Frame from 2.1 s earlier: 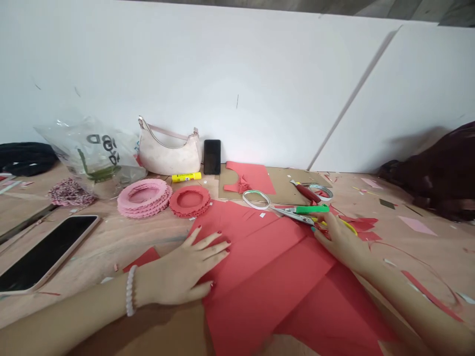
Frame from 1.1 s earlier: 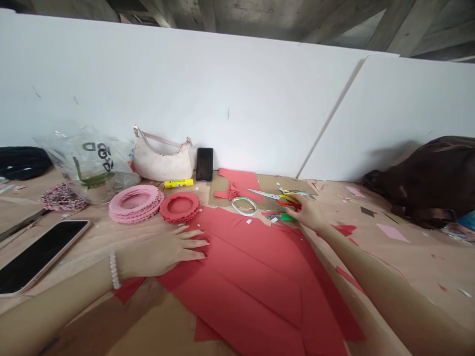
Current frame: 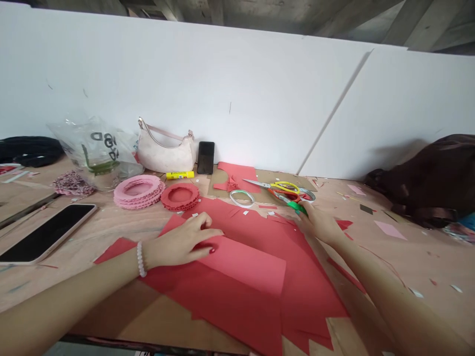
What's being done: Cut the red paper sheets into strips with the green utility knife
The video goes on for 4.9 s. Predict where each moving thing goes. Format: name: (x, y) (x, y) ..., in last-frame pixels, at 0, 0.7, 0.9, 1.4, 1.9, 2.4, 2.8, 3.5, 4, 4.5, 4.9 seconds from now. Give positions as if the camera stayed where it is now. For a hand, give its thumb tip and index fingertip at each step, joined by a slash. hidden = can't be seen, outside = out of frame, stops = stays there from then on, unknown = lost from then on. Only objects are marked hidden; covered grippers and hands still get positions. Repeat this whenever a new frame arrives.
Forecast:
green utility knife: (292, 205) (290, 278) (287, 312) (288, 276) (282, 270) (304, 248) (297, 253) (273, 294) (274, 282) (269, 278) (265, 274)
folded red paper sheet: (226, 275) (207, 258) (206, 259) (203, 255) (202, 252) (201, 250) (202, 248) (202, 250) stops
left hand: (210, 248)/(223, 237) (231, 266)/(238, 234) (227, 273)/(241, 243) (224, 256)/(237, 254) unknown
right hand: (298, 211)/(296, 208) (302, 278)/(290, 272) (304, 313)/(291, 309) (296, 285)/(290, 283) (290, 285)/(284, 281) (314, 258)/(304, 249) (300, 263)/(292, 266) (300, 323)/(270, 298) (305, 312)/(274, 286) (304, 305)/(278, 287) (301, 301)/(273, 283)

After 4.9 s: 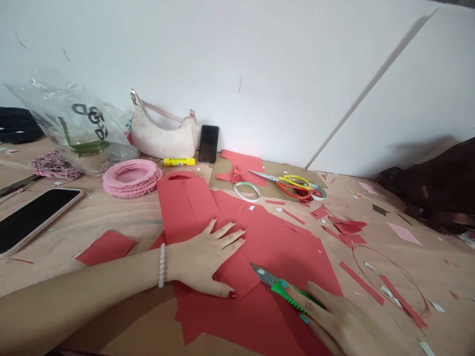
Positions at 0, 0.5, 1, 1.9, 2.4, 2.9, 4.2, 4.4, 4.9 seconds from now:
green utility knife: (279, 287) (274, 284) (270, 282) (269, 273) (266, 268) (266, 269) (253, 251) (254, 250) (252, 243)
folded red paper sheet: (203, 251) (205, 253) (207, 255) (211, 260) hidden hidden (218, 271) stops
right hand: (312, 310)/(281, 288) (303, 307)/(274, 286) (304, 306)/(271, 282) (296, 295)/(266, 271) (294, 289)/(266, 264) (292, 292)/(263, 265) (282, 271)/(255, 246) (284, 272)/(259, 248) (274, 261)/(254, 240)

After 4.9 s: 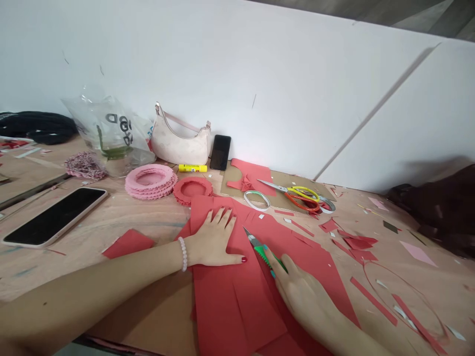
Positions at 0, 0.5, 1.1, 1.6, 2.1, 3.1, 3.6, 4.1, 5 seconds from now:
green utility knife: (262, 252) (256, 241) (254, 235) (252, 235) (250, 229) (248, 222) (245, 219) (244, 214) (295, 243)
folded red paper sheet: (230, 275) (231, 274) (231, 272) (231, 272) (230, 271) (230, 266) (230, 264) (230, 265) (229, 274)
right hand: (285, 272)/(264, 250) (281, 261)/(260, 239) (276, 253)/(258, 235) (272, 250)/(252, 229) (274, 247)/(251, 224) (269, 240)/(252, 222) (260, 230)/(245, 214) (259, 227)/(246, 212) (305, 261)/(292, 238)

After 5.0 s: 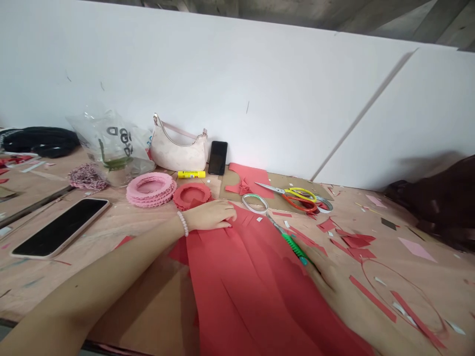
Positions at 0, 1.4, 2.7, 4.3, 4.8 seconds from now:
green utility knife: (292, 243) (316, 243) (290, 245) (315, 263) (315, 263)
folded red paper sheet: (230, 277) (261, 255) (268, 296) (254, 275) (271, 250)
left hand: (233, 225)/(229, 225) (208, 178)/(211, 167) (232, 260)/(243, 248) (207, 256)/(213, 256) (212, 202)/(226, 205)
right hand: (302, 261)/(289, 239) (319, 256)/(309, 235) (301, 267)/(288, 249) (346, 317)/(310, 307) (367, 318)/(325, 298)

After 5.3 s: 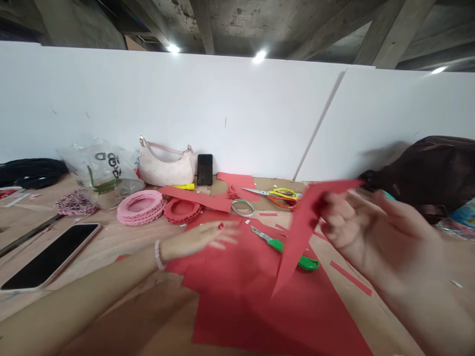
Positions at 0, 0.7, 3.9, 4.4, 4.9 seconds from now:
green utility knife: (281, 247) (273, 244) hidden hidden (282, 312)
folded red paper sheet: (243, 250) (225, 253) (224, 240) (222, 238) (219, 236)
left hand: (228, 225)/(242, 223) (210, 248)/(211, 227) (237, 304)/(252, 272) unknown

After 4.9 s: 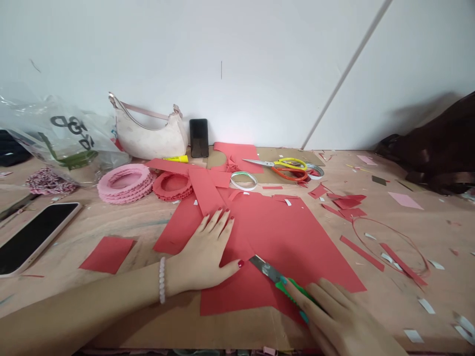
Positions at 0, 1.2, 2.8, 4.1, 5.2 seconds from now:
green utility knife: (283, 284) (275, 261) (273, 257) (287, 276) (272, 260)
left hand: (238, 262)/(234, 222) (236, 250)/(234, 217) stops
right hand: (317, 307)/(283, 280) (310, 282)/(274, 258) (318, 273)/(272, 254) (329, 298)/(285, 275) (312, 282)/(274, 262)

